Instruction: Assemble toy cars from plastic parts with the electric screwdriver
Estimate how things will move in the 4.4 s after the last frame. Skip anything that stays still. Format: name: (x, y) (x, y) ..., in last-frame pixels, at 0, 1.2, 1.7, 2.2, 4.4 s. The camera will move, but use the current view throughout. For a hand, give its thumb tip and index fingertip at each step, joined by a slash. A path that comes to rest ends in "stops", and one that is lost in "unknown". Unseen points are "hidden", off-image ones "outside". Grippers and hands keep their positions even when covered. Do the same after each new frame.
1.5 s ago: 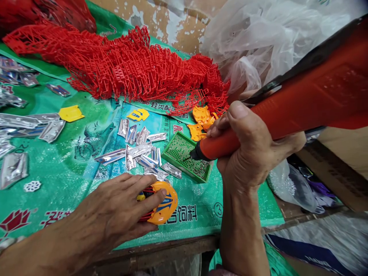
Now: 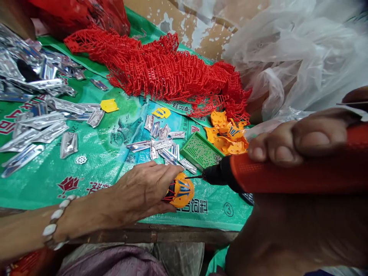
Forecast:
red electric screwdriver: (299, 165) (319, 141) (326, 133) (324, 132) hidden
left hand: (175, 205)/(181, 175) (177, 206)/(181, 185) (176, 197)/(181, 187) (178, 196)/(181, 186) (175, 207)/(177, 185)

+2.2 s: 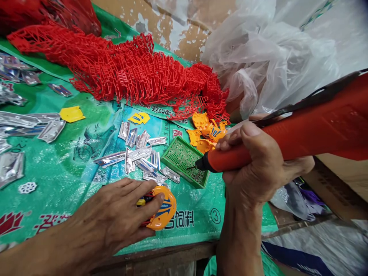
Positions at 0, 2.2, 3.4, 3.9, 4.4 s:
red electric screwdriver: (293, 134) hidden hidden hidden (258, 87)
orange, red and black toy car: (151, 208) (153, 209) (124, 219) (136, 217) (127, 170)
left hand: (156, 216)/(161, 201) (155, 226)/(157, 200) (123, 157)/(134, 146) (139, 235)/(153, 187) (136, 189)/(137, 148)

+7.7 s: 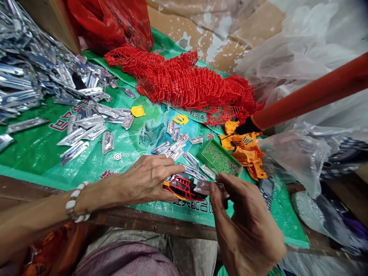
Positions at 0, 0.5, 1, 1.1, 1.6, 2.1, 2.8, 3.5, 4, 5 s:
orange, red and black toy car: (183, 188) (175, 185) (179, 185) (180, 185) (180, 182) (180, 180) (181, 182) (182, 181) (182, 180) (186, 184)
silver side panel: (205, 188) (193, 185) (182, 182) (183, 184) (182, 181) (182, 177) (185, 182) (185, 180) (184, 178) (184, 184)
left hand: (178, 201)/(182, 174) (177, 193)/(183, 173) (180, 194)/(185, 170) (180, 196)/(184, 168) (181, 193)/(183, 173) (178, 193)/(178, 173) (179, 192)/(178, 174) (182, 197)/(180, 172) (181, 195)/(181, 172) (183, 194)/(186, 167)
right hand: (212, 187)/(214, 178) (176, 195)/(179, 178) (183, 194)/(178, 185) (183, 192)/(181, 185) (178, 185)/(175, 181) (186, 190)/(173, 178) (187, 192)/(173, 178) (190, 195)/(181, 186) (188, 198)/(179, 185) (181, 189)/(184, 180)

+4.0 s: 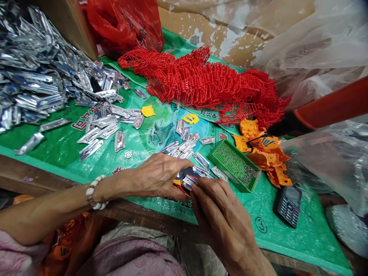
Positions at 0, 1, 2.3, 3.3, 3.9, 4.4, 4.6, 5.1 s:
red electric screwdriver: (328, 107) (328, 107) hidden outside outside outside hidden hidden
orange, red and black toy car: (191, 181) (195, 186) (197, 183) (206, 187) (206, 188) (207, 187) (207, 186) (210, 188)
silver side panel: (193, 179) (192, 186) (195, 179) (205, 185) (205, 186) (206, 185) (206, 183) (209, 184)
left hand: (189, 197)/(190, 173) (192, 197)/(196, 169) (197, 178)/(191, 170) (208, 186)/(202, 173) (205, 186)/(202, 172) (206, 184)/(202, 171) (204, 183)/(200, 171) (211, 186)/(205, 171)
right hand: (197, 201)/(187, 186) (189, 191)/(193, 182) outside (316, 124)/(333, 114) (303, 122)/(315, 118) (334, 119)/(340, 111) outside unknown

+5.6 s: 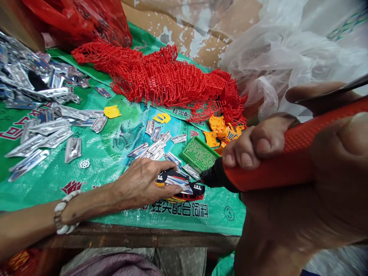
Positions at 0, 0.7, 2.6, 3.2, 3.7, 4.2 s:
red electric screwdriver: (296, 153) (296, 158) (283, 139) (257, 153) (275, 125) (289, 104)
left hand: (178, 184)/(176, 171) (180, 187)/(175, 171) (177, 188)/(177, 172) (178, 189)/(177, 172) (180, 192)/(177, 176) (177, 189)/(175, 173)

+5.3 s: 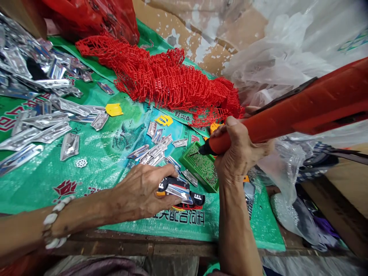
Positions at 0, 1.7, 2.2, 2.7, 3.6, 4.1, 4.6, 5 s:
red electric screwdriver: (287, 115) outside outside stops
orange, red and black toy car: (179, 195) (162, 207) (165, 184) (173, 182) (160, 189) (144, 192) (147, 189) (152, 192)
silver side panel: hidden hidden hidden hidden hidden (181, 183) (182, 176) (162, 192)
left hand: (176, 194)/(175, 178) (151, 225)/(159, 226) (155, 184)/(158, 169) (139, 181)/(144, 162) (151, 198)/(158, 176) (136, 205)/(149, 171) (142, 204)/(149, 172) (147, 206)/(158, 178)
right hand: (232, 116)/(245, 114) (266, 130)/(275, 114) (175, 195)/(196, 156) (155, 201)/(177, 160) (185, 184)/(179, 179) (181, 190)/(175, 180) (181, 183)/(179, 177) (168, 197)/(163, 186)

